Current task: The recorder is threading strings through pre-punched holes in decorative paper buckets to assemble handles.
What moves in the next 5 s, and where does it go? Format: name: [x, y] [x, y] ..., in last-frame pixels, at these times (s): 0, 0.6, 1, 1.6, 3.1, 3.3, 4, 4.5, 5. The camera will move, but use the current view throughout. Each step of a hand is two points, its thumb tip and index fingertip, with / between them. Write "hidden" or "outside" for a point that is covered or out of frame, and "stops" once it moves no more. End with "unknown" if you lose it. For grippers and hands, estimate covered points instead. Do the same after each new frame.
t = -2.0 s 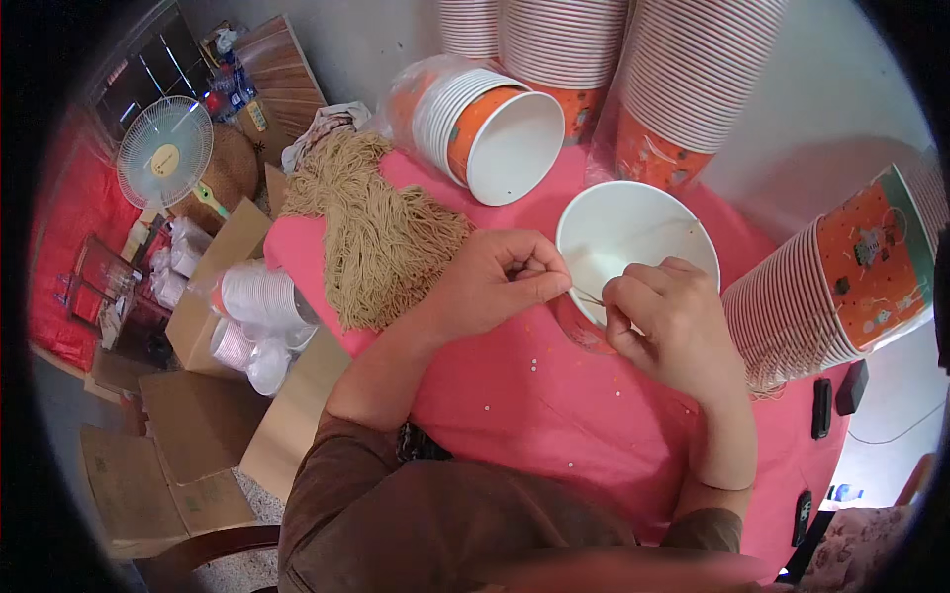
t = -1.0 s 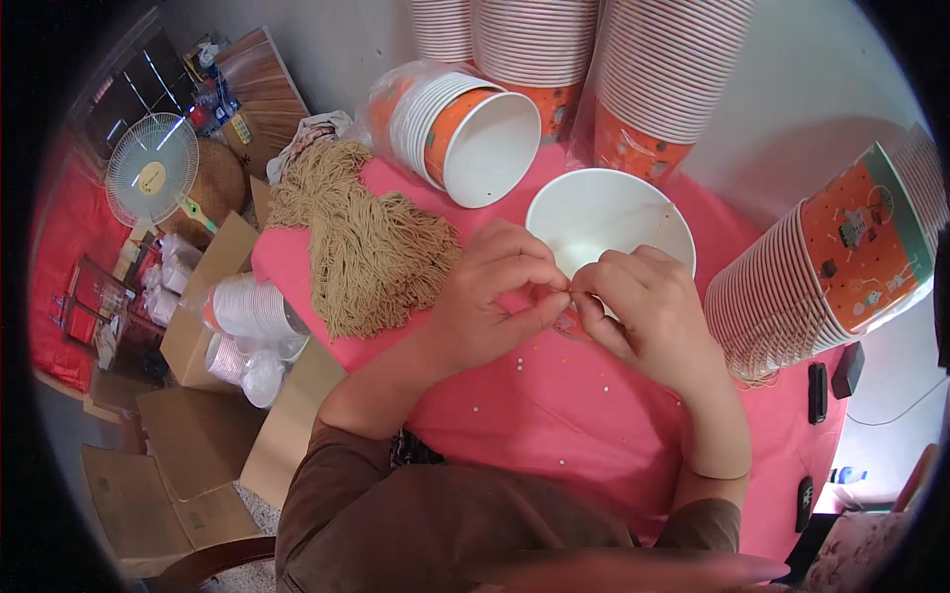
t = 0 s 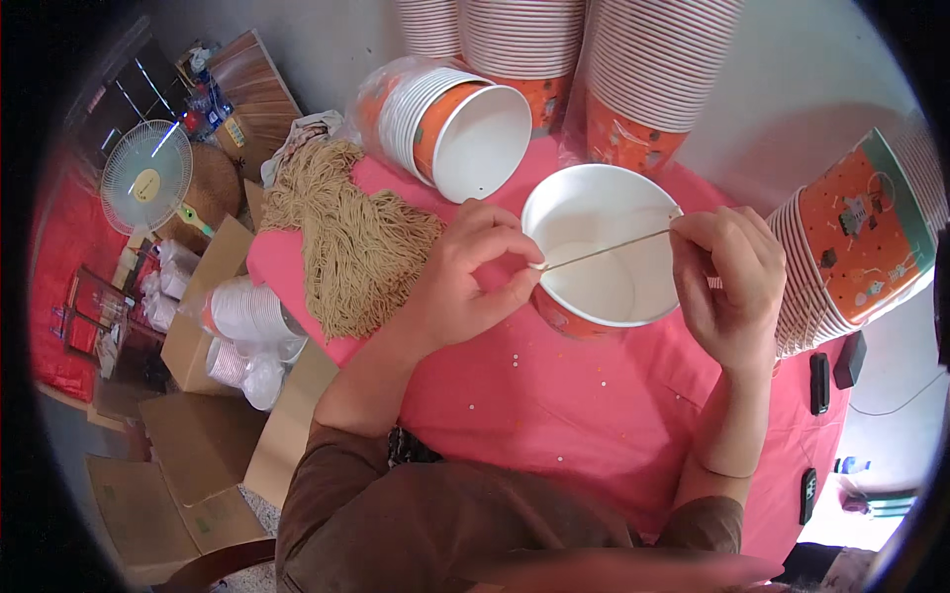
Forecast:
orange paper bucket: [603, 252] [609, 255] [612, 257] [590, 278] [588, 270] [670, 212] [923, 173] [883, 215] [874, 224]
left hand: [529, 276]/[530, 265] [538, 282]/[542, 271] [523, 277]/[536, 254] [525, 265]/[516, 246] [478, 188]/[505, 185] [463, 184]/[485, 180] [492, 195]/[501, 189] [490, 202]/[497, 197] [494, 210]/[499, 203]
right hand: [677, 247]/[686, 236] [693, 248]/[703, 237] [700, 241]/[709, 233] [696, 263]/[704, 250] [651, 369]/[672, 247] [805, 205]/[790, 159] unknown

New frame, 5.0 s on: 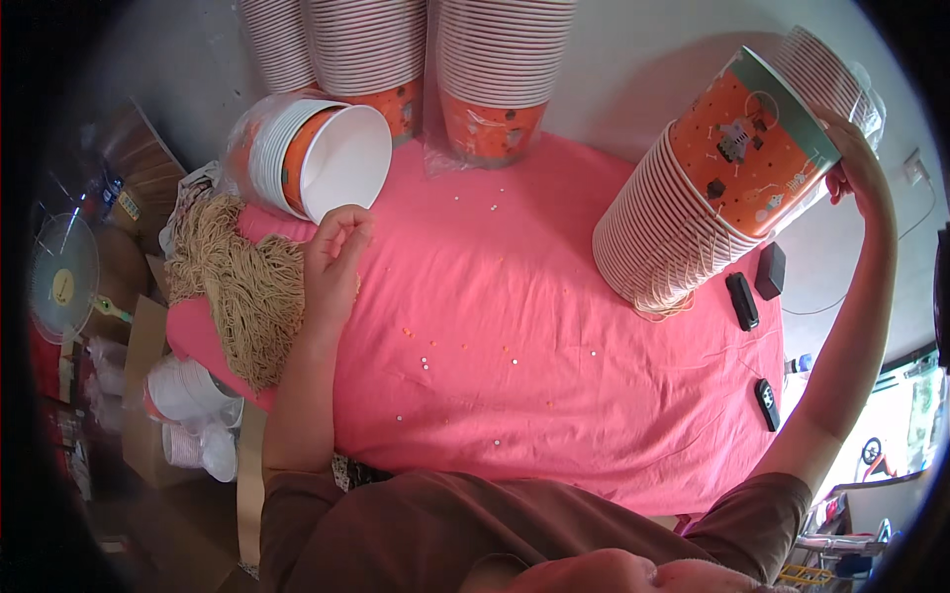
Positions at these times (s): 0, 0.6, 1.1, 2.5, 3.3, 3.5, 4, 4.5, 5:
orange paper bucket: [338, 162] [340, 164] [348, 169] [488, 239] [499, 229] [502, 225] stops
tan string: hidden hidden hidden hidden hidden [474, 348] [454, 277] stops
left hand: [366, 229]/[370, 221] [301, 206]/[294, 194] [338, 213]/[326, 215] [318, 261]/[312, 254] [345, 265]/[340, 260] [464, 353]/[458, 349] [446, 285]/[442, 281] [451, 288]/[439, 289] [455, 288]/[440, 286]
right hand: [826, 117]/[810, 102] [852, 129]/[847, 107] [468, 256]/[456, 233] [481, 316]/[486, 305] [483, 294]/[481, 282] [478, 291]/[481, 272] [479, 259]/[474, 255] [476, 264]/[470, 263] [473, 267]/[469, 268]

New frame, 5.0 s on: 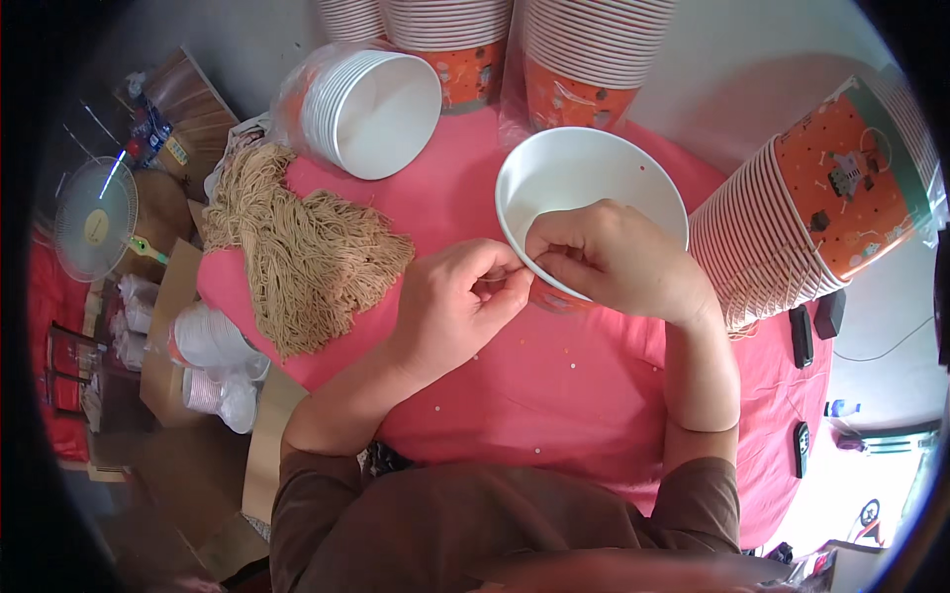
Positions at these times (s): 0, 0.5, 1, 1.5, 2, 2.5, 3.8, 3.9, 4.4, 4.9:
tan string: [528, 268] [580, 230] [662, 253] [580, 281] [582, 266] [563, 240] [566, 234] [566, 236] [560, 274] [552, 289]
left hand: [526, 279]/[510, 274] [505, 278]/[495, 254] [472, 269]/[477, 257] [464, 281]/[486, 263] [523, 243]/[540, 240] [529, 232]/[530, 221] [512, 246]/[521, 239] [515, 250]/[524, 244] [526, 260]/[538, 253] [535, 269]/[536, 257]
right hand: [550, 258]/[546, 258] [669, 185]/[663, 183] [928, 253]/[926, 262] [641, 302]/[650, 272] [627, 271]/[624, 265] [600, 240]/[591, 225] [604, 227]/[611, 219] [607, 231]/[612, 221] [561, 260]/[571, 250] [557, 261]/[560, 254]

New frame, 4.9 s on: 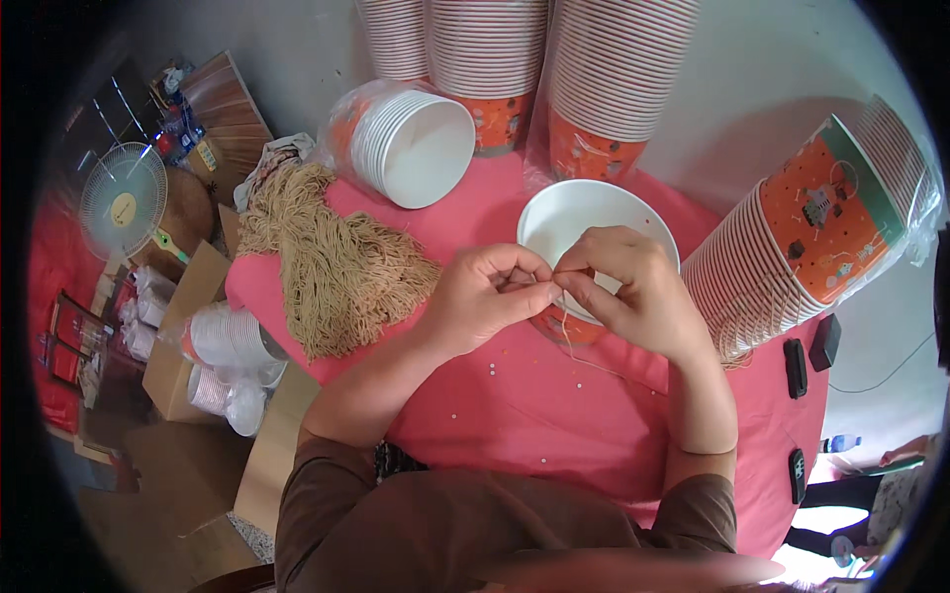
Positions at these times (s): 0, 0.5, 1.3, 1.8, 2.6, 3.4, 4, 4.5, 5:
orange paper bucket: [595, 258] [595, 258] [595, 258] [595, 258] [591, 254] [585, 256] [591, 260] [589, 260] [534, 253]
tan string: [564, 308] [558, 304] [564, 310] [570, 307] [566, 261] [557, 275] [603, 243] [606, 243] [564, 240]
left hand: [550, 292]/[551, 282] [546, 288]/[547, 279] [532, 270]/[535, 266] [526, 265]/[538, 270] [528, 262]/[532, 260] [538, 279]/[533, 277] [524, 284]/[523, 277] [559, 347]/[567, 313] [489, 248]/[494, 242]
right hand: [570, 283]/[572, 278] [569, 283]/[566, 289] [556, 290]/[553, 267] [561, 285]/[556, 268] [585, 272]/[594, 260] [564, 293]/[565, 272] [676, 217]/[683, 209] [666, 220]/[672, 206] [631, 284]/[618, 257]

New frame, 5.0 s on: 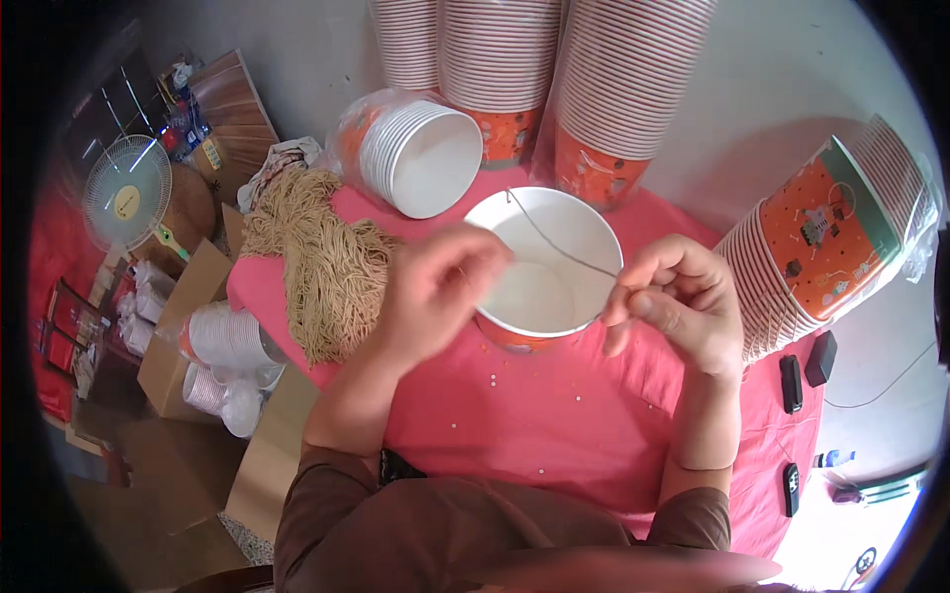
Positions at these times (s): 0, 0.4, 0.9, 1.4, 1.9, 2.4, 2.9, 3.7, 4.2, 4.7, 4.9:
orange paper bucket: [540, 268] [536, 268] [536, 268] [536, 268] [534, 265] [590, 252] [629, 248] [610, 257] [595, 263] stops
tan string: [572, 256] [593, 209] [571, 239] [533, 265] [537, 291] [584, 246] [650, 240] [620, 244] [606, 245] [602, 249] [543, 290]
left hand: [496, 262]/[502, 256] [517, 301]/[530, 308] [481, 254]/[483, 249] [547, 320]/[535, 317] [558, 359]/[550, 335] [541, 319]/[542, 308] [539, 328]/[552, 313] [543, 313]/[553, 297] [532, 321]/[526, 306] [529, 296]/[524, 292] [504, 266]/[505, 252]
right hand: [635, 301]/[624, 275] [686, 225]/[678, 205] [635, 228]/[637, 194] [567, 326]/[549, 297] [602, 306]/[599, 291] [596, 314]/[598, 306] [598, 326]/[599, 317] [590, 328]/[581, 320] [573, 329]/[566, 314] [579, 320]/[575, 311] [592, 308]/[588, 303]

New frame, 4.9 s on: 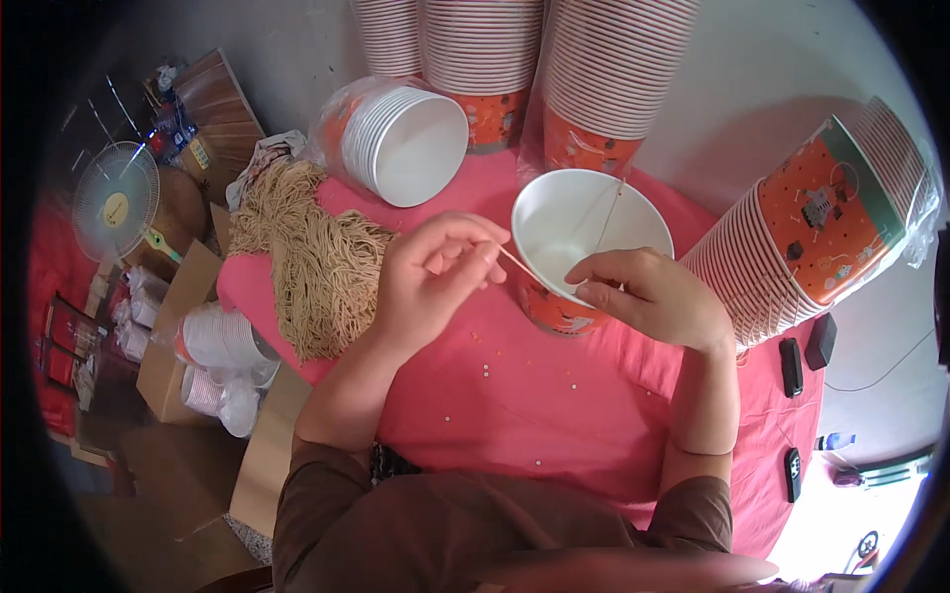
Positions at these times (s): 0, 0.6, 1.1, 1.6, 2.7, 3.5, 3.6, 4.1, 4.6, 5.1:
tan string: [534, 276] [571, 297] [572, 277] [553, 262] [560, 278] [556, 274] [559, 274] [558, 274] [546, 281] [554, 275]
left hand: [492, 252]/[492, 237] [510, 254]/[520, 238] [565, 285]/[567, 283] [538, 263]/[548, 267] [545, 283]/[556, 277] [547, 281]/[548, 271] [548, 278]/[550, 269] [549, 283]/[546, 275] [533, 264]/[537, 268] [531, 264]/[543, 265]
right hand: [585, 293]/[581, 288] [610, 279]/[597, 269] [594, 268]/[591, 262] [578, 277]/[577, 258] [571, 278]/[576, 270] [566, 268]/[569, 278] [567, 267]/[568, 277] [563, 274]/[569, 277] [557, 287]/[556, 270] [564, 276]/[562, 266]

